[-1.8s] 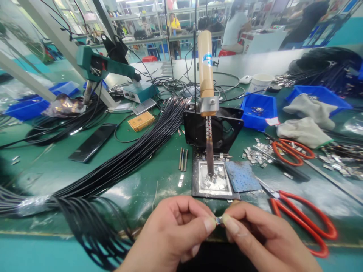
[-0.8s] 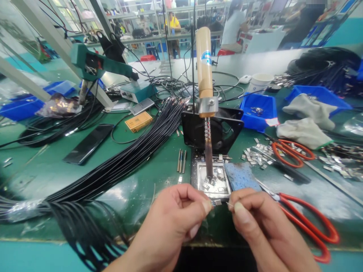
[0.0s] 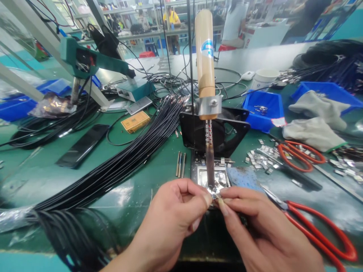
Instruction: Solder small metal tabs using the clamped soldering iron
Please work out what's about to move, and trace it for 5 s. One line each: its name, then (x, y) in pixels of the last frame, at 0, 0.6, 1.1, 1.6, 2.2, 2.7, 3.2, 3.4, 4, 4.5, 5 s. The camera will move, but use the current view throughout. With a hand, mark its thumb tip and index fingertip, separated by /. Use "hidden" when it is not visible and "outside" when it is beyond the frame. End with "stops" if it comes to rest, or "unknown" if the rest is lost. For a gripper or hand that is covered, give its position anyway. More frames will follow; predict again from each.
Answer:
left hand: (218, 193)/(204, 202) (218, 194)/(205, 201) (217, 193)/(204, 201) (217, 192)/(205, 201) (217, 192)/(204, 201) (218, 191)/(204, 199) (218, 191)/(204, 200) (217, 193)/(203, 202) (218, 198)/(204, 211) (217, 196)/(206, 206) (215, 192)/(205, 203)
right hand: (225, 213)/(226, 210) (225, 217)/(225, 211) (223, 215)/(222, 208) (225, 212)/(225, 209) (225, 212)/(224, 209) (224, 211)/(222, 209) (225, 209)/(224, 206) (222, 209)/(222, 206) (229, 209)/(228, 211) (219, 202)/(222, 207) (220, 202)/(222, 207)

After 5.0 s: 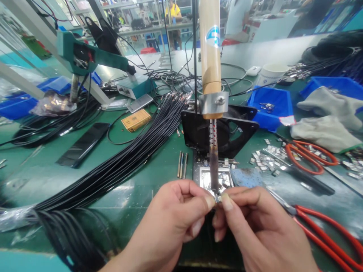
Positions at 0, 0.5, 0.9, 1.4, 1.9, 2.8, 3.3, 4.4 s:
right hand: (223, 207)/(226, 212) (224, 205)/(225, 207) (224, 205)/(224, 209) (223, 202)/(224, 205) stops

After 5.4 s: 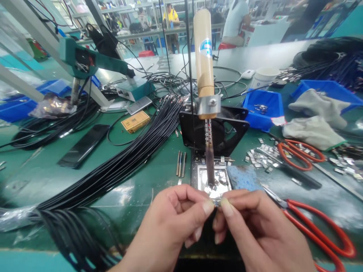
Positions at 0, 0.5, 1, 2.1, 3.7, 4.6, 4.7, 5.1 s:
small metal tab with brass connector: (217, 202) (222, 231) (228, 253) (222, 252) (205, 236) (204, 208) (203, 202) (209, 220)
blue sponge: (244, 179) (244, 179) (244, 179) (244, 179) (234, 252) (214, 215) (211, 214) (235, 208)
left hand: (217, 201)/(210, 212) (216, 238)/(220, 239) (216, 250)/(209, 231) (230, 260)/(227, 269) (197, 259)/(200, 262) (205, 225)/(208, 230) (203, 221)/(206, 228) (201, 233)/(203, 249)

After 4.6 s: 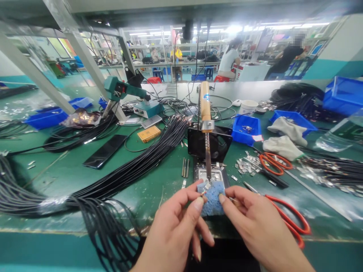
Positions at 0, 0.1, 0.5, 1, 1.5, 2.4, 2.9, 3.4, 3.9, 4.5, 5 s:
small metal tab with brass connector: (205, 189) (205, 186) (208, 202) (217, 216) (218, 219) (219, 220) (217, 230) (218, 234) (218, 234) (220, 240) (218, 234)
blue sponge: (212, 198) (210, 197) (226, 191) stops
left hand: (206, 196)/(208, 206) (205, 195)/(207, 206) (203, 207)/(204, 225) (217, 218)/(217, 224) (218, 219)/(216, 232) (217, 223)/(215, 229) (216, 229)/(219, 235) (222, 237)/(220, 244) (222, 234)/(215, 242) (222, 242)/(215, 251) (219, 229)/(212, 243)
right hand: (218, 197)/(220, 208) (216, 196)/(220, 210) (241, 190)/(242, 186) (220, 219)/(217, 226) (221, 217)/(217, 225) (227, 224)/(222, 214) (247, 241)/(223, 228) (252, 252)/(223, 237) (230, 239)/(218, 232) (238, 236)/(228, 244) (216, 229)/(221, 231)

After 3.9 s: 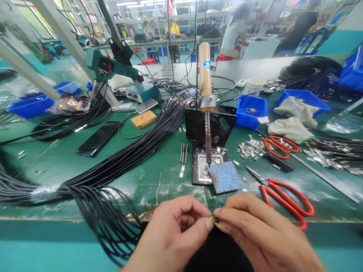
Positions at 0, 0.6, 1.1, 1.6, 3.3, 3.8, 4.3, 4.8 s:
small metal tab with brass connector: (216, 219) (218, 226) (216, 219) (216, 219) (217, 206) (215, 183) (212, 175) (211, 172)
left hand: (220, 220)/(212, 226) (221, 228)/(213, 236) (217, 216)/(210, 228) (218, 218)/(209, 228) (215, 203)/(207, 213) (213, 179)/(207, 190) (211, 174)/(205, 182) (211, 170)/(205, 179)
right hand: (228, 223)/(216, 217) (238, 222)/(226, 229) (214, 216)/(220, 216) (222, 217)/(222, 233) (273, 264)/outside unknown

